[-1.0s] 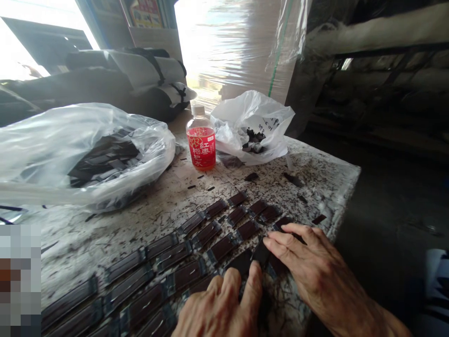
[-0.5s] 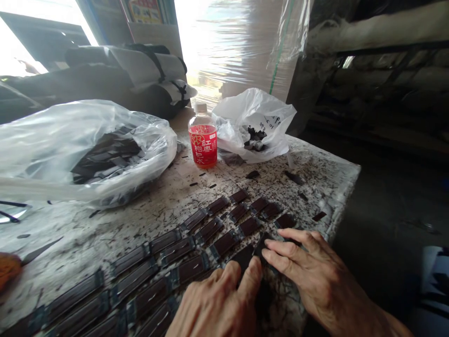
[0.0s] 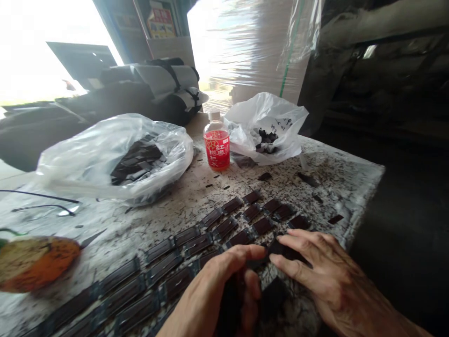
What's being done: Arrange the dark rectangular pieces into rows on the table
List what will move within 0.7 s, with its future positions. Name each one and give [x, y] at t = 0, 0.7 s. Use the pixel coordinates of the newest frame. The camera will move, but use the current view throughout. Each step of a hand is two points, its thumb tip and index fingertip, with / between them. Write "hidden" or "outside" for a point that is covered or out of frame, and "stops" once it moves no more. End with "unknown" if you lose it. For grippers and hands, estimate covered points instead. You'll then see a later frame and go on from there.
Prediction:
right hand: [307, 265]/[273, 259] [251, 278]/[237, 260]

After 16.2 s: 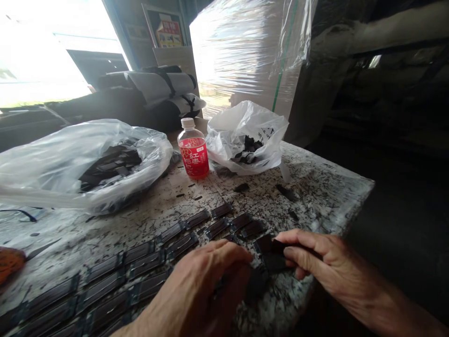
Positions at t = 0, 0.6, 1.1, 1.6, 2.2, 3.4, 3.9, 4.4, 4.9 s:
dark rectangular piece: [271, 245] [261, 245] [259, 243] [263, 244] [264, 243] [261, 243] [262, 241] stops
left hand: [247, 266]/[254, 277] [237, 268]/[247, 264] [243, 273]/[255, 256] [247, 269]/[255, 255] [248, 270]/[259, 254] [239, 272]/[256, 255] [241, 275]/[262, 255] [248, 264]/[263, 252] [259, 297]/[282, 270]
right hand: [283, 248]/[274, 247] [267, 240]/[256, 239] [263, 239]/[252, 236] [266, 237]/[257, 233] [275, 233]/[258, 228] [285, 250]/[263, 239] [286, 250]/[265, 239] [289, 241]/[274, 238] [278, 236]/[272, 244]

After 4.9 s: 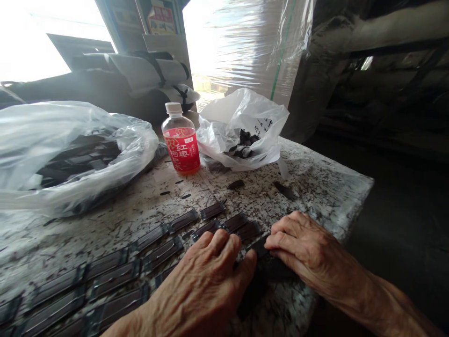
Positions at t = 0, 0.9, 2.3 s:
left hand: [254, 317]/[280, 282] [255, 292]/[261, 270] [219, 277]/[243, 272]
right hand: [276, 241]/[269, 251] [270, 294]/[260, 260] [269, 273]/[265, 253]

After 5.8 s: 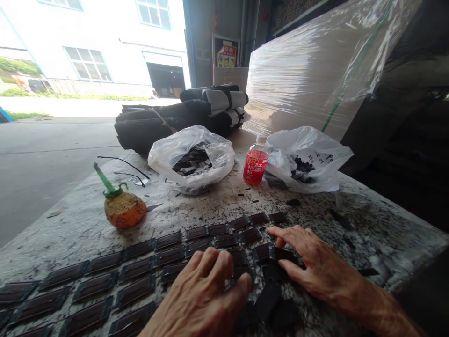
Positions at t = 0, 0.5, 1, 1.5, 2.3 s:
dark rectangular piece: [283, 254] [291, 252] [288, 247] [284, 247] [298, 231]
left hand: [216, 298]/[248, 286] [242, 278]/[266, 271] [245, 278]/[263, 272] [246, 279]/[261, 272] [249, 268]/[259, 268]
right hand: [290, 258]/[267, 233] [296, 255]/[272, 229] [298, 252]/[273, 230] [290, 238]/[270, 229] [308, 233]/[301, 228]

